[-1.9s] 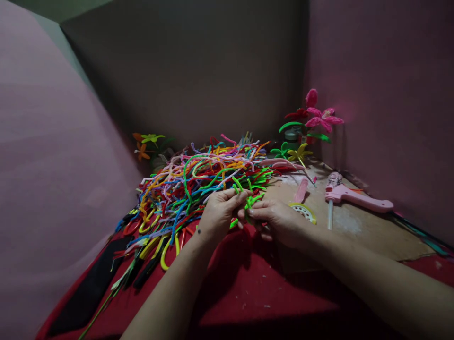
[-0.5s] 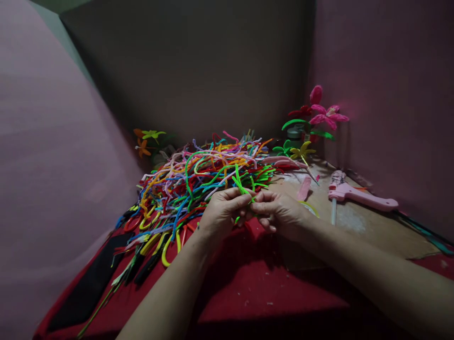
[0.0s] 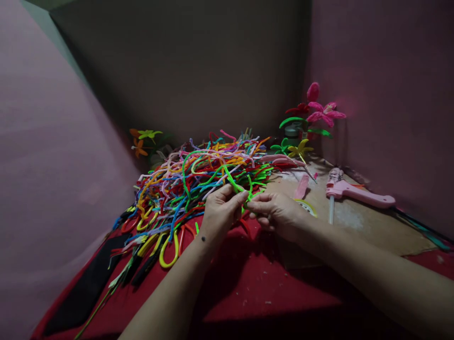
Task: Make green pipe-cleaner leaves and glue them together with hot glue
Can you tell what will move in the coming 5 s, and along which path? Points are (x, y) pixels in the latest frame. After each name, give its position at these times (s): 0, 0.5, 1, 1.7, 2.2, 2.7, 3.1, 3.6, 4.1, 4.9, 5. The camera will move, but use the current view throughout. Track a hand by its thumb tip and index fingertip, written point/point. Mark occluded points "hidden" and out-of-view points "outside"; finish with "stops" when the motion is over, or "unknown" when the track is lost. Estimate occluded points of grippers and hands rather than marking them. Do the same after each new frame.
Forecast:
green pipe-cleaner leaf piece: (245, 196) (244, 199) (245, 197) (244, 200) (244, 201) (243, 197) (244, 198) (245, 199) (246, 203) (258, 194) (258, 193)
left hand: (249, 193)/(247, 199) (246, 192)/(242, 200) (249, 194)/(245, 203) (247, 194)/(244, 201) (246, 193)/(242, 197) (244, 189)/(239, 193) (243, 189)/(238, 197) (249, 196)/(246, 202) (247, 195)/(241, 203) (264, 207)/(264, 216) (263, 207)/(264, 216)
right hand: (246, 204)/(250, 207) (245, 207)/(248, 220) (243, 207)/(247, 220) (243, 210)/(247, 222) (249, 204)/(246, 213) (248, 204)/(252, 202) (248, 205)/(252, 203) (249, 207)/(250, 207) (249, 208)/(249, 212) (255, 190)/(262, 194) (254, 190)/(263, 194)

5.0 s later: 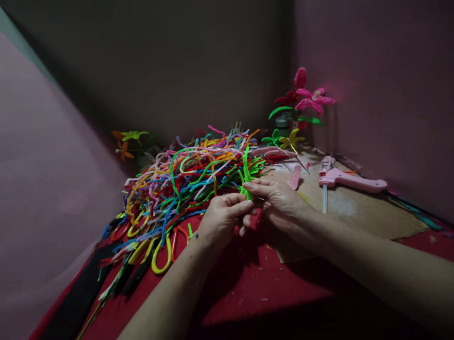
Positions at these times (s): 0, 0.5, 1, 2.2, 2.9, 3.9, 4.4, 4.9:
green pipe-cleaner leaf piece: (248, 189) (246, 189) (243, 191) (240, 193) (239, 194) (238, 203) (239, 203) (237, 199)
left hand: (254, 202)/(256, 212) (255, 205)/(253, 213) (240, 191)/(240, 192) (240, 193)/(238, 197) (239, 192)/(241, 187) (241, 202)/(235, 208) (242, 201)/(240, 206) (238, 196)/(235, 202)
right hand: (243, 186)/(252, 189) (243, 188)/(250, 191) (241, 191)/(245, 196) (244, 198)/(245, 202) (243, 195)/(244, 199) (247, 203)/(246, 209) (239, 204)/(245, 211) (246, 197)/(240, 197)

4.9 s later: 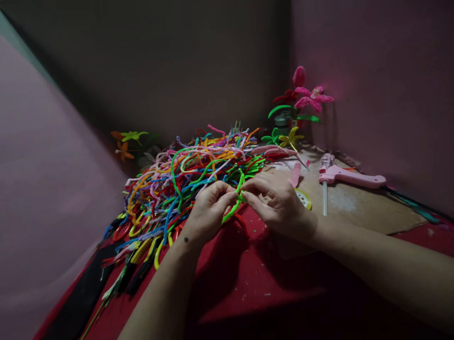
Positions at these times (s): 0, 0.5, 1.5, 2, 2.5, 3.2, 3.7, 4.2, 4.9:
green pipe-cleaner leaf piece: (238, 196) (242, 200) (240, 191) (240, 204) (239, 200) (239, 202) (243, 186) (239, 188) (236, 194)
left hand: (239, 193)/(237, 199) (240, 196)/(237, 196) (239, 192)/(239, 189) (238, 204)/(243, 204) (237, 200)/(241, 199) (239, 197)/(237, 192) (243, 191)/(241, 202) (244, 193)/(240, 188) (234, 186)/(228, 204)
right hand: (248, 194)/(241, 194) (245, 201)/(249, 214) (245, 190)/(244, 194) (244, 200)/(246, 207) (245, 204)/(249, 210) (244, 206)/(245, 215) (249, 191)/(249, 201) (242, 198)/(247, 206) (240, 203)/(244, 212)

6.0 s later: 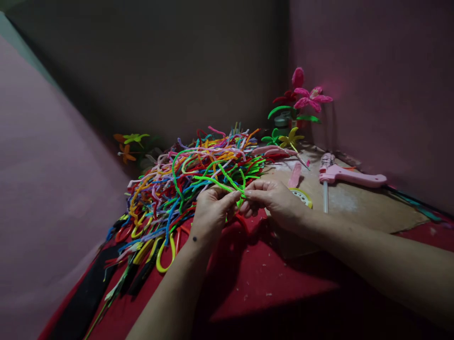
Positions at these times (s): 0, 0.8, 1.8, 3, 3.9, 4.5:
left hand: (243, 193)/(239, 201) (240, 189)/(239, 195) (241, 189)/(238, 194) (238, 187)/(230, 202) (243, 192)/(233, 202) (242, 192)/(235, 203)
right hand: (244, 193)/(244, 200) (240, 193)/(248, 202) (242, 207)/(249, 207) (239, 204)/(243, 208) (242, 203)/(242, 209) (243, 201)/(242, 207)

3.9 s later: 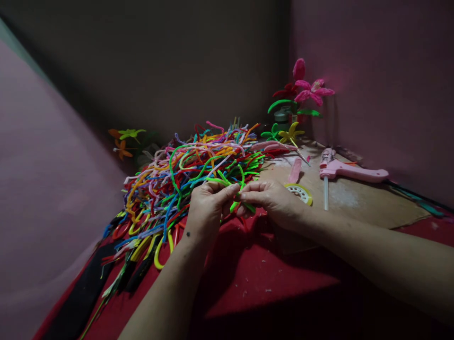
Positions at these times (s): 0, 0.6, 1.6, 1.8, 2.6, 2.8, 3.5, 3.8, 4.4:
left hand: (242, 187)/(232, 198) (241, 188)/(234, 199) (240, 193)/(242, 196) (239, 198)/(238, 204) (241, 195)/(242, 197) (242, 195)/(240, 200) (240, 189)/(238, 196) (236, 188)/(233, 195) (232, 191)/(229, 195)
right hand: (241, 199)/(241, 205) (242, 196)/(241, 203) (245, 196)/(247, 202) (245, 200)/(249, 207) (242, 196)/(245, 205) (247, 198)/(248, 206) (246, 192)/(244, 198) (242, 192)/(241, 197) (242, 192)/(239, 189)

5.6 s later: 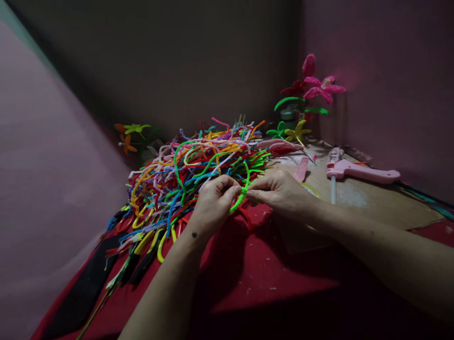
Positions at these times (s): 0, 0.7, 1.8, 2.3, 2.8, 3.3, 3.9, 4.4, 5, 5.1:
green pipe-cleaner leaf piece: (243, 192) (245, 190) (241, 200) (240, 200) (238, 201) (241, 200) (246, 190) (252, 181) stops
left hand: (241, 188)/(241, 194) (246, 185)/(245, 191) (246, 188)/(237, 197) (242, 188)/(234, 198) (241, 187)/(232, 197) (245, 186)/(236, 195) (246, 185)/(246, 184) (252, 195)/(257, 195) (253, 196)/(249, 185) (253, 197)/(249, 189)
right hand: (247, 194)/(246, 204) (246, 195)/(248, 201) (244, 212)/(248, 221) (247, 212)/(254, 218) (241, 213)/(237, 212) (251, 200)/(249, 214) (246, 198)/(255, 201) (251, 186)/(257, 184) (248, 185)/(258, 189) (247, 185)/(257, 189)

